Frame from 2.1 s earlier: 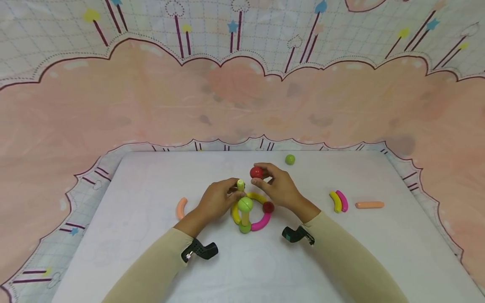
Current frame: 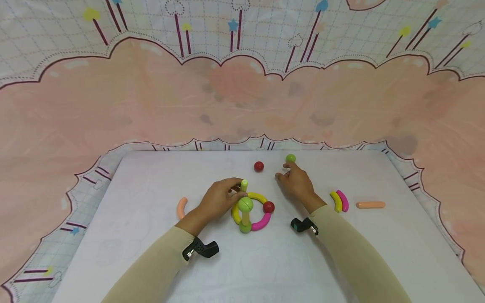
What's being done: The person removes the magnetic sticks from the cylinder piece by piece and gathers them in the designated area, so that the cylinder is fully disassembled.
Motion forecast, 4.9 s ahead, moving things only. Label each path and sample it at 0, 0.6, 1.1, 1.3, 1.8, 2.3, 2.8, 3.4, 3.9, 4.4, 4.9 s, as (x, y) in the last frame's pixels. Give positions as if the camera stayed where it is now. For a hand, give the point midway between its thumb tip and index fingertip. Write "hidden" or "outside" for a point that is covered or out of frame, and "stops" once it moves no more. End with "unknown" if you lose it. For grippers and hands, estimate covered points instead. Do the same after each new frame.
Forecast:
green ball: (246, 205) (246, 205) (246, 205) (246, 205) (246, 205) (249, 210) (248, 210) (274, 183) (282, 173) (281, 167) (276, 165)
left hand: (241, 189) (234, 187) (227, 208) (233, 215) (243, 220) (243, 223) (241, 226) (245, 224) stops
right hand: (275, 170) (275, 171) (271, 174) (266, 181) (252, 198) (240, 212) (239, 212) (265, 184) (275, 174) (275, 168) (271, 166)

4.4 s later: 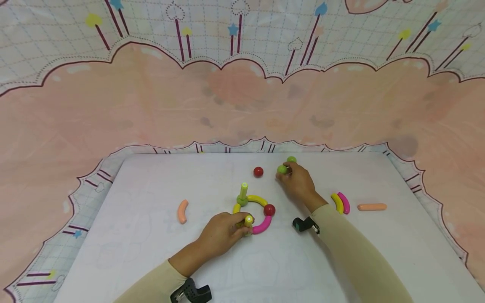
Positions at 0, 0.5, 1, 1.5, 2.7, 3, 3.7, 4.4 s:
straight yellow stick: (249, 221) (249, 221) (248, 221) (248, 221) (247, 223) (247, 222) (252, 217) (273, 214)
right hand: (275, 170) (272, 168) (271, 169) (273, 174) (243, 228) (242, 227) (245, 222) (273, 215)

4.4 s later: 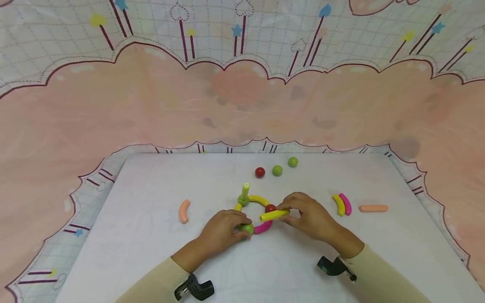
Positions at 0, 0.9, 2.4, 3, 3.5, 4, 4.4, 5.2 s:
straight yellow stick: (274, 215) (343, 206) (376, 214) stops
left hand: (246, 230) (247, 230) (247, 230) (247, 230) (247, 230) (244, 226) (236, 212) (240, 199)
right hand: (274, 216) (342, 207) (378, 217) (377, 215) (361, 203) (321, 195) (290, 194) (244, 194)

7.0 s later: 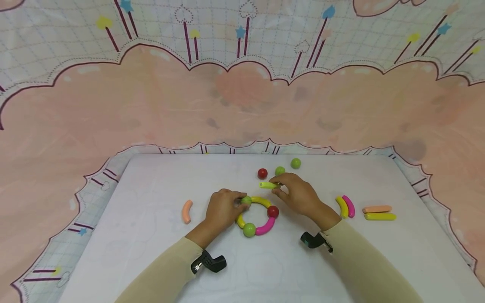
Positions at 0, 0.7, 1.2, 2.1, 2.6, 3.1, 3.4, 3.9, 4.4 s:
straight lime-green stick: (270, 185) (312, 180) (336, 182) (365, 195) (370, 199) (371, 200) stops
right hand: (267, 189) (310, 184) (333, 186) (363, 198) (370, 201) (371, 201) (370, 199) (337, 195) (286, 209)

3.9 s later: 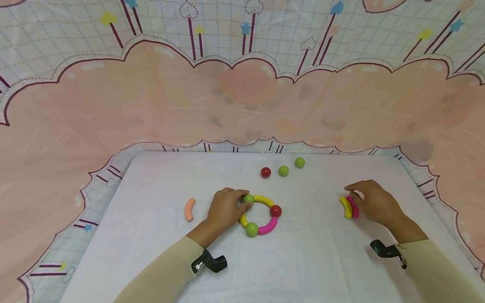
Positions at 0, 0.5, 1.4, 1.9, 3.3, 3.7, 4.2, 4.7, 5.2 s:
curved yellow stick: (264, 199) (263, 202) (263, 203) (263, 203) (266, 202) (266, 203) (258, 209) stops
curved yellow stick: (243, 219) (245, 224) (248, 227) (250, 228) (250, 227) (249, 228) (263, 243) (267, 245) (266, 245)
curved pink stick: (269, 227) (273, 229) (274, 231) (275, 231) (277, 232) (277, 231) (283, 225) stops
green ball: (249, 199) (247, 204) (248, 206) (248, 207) (248, 208) (248, 209) (248, 229) (250, 236) (251, 235)
green ball: (252, 230) (256, 235) (260, 237) (262, 237) (262, 236) (263, 237) (280, 237) stops
left hand: (245, 199) (244, 203) (246, 206) (247, 207) (246, 210) (246, 210) (246, 228) (250, 210) (251, 210)
right hand: (341, 195) (289, 209) (258, 205) (259, 206) (263, 204) (271, 210) (266, 208) stops

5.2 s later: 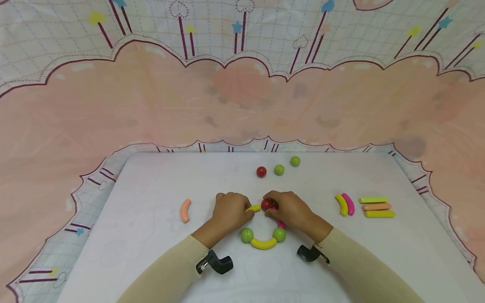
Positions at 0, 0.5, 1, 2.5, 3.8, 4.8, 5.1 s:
curved yellow stick: (254, 208) (236, 201) (198, 194) (180, 211) stops
curved yellow stick: (263, 245) (263, 245) (263, 245) (263, 245) (263, 245) (271, 252) (272, 252)
curved pink stick: (280, 223) (281, 223) (281, 223) (280, 223) (280, 218) (267, 216) (268, 216)
red ball: (267, 205) (267, 204) (267, 205) (267, 204) (267, 205) (253, 213) (254, 213)
green ball: (247, 236) (247, 236) (247, 236) (247, 236) (247, 234) (252, 254) (253, 254)
left hand: (247, 210) (231, 203) (192, 197) (169, 209) (241, 225) (247, 214) (250, 214)
right hand: (260, 208) (260, 208) (260, 207) (260, 207) (264, 208) (261, 219) (261, 220)

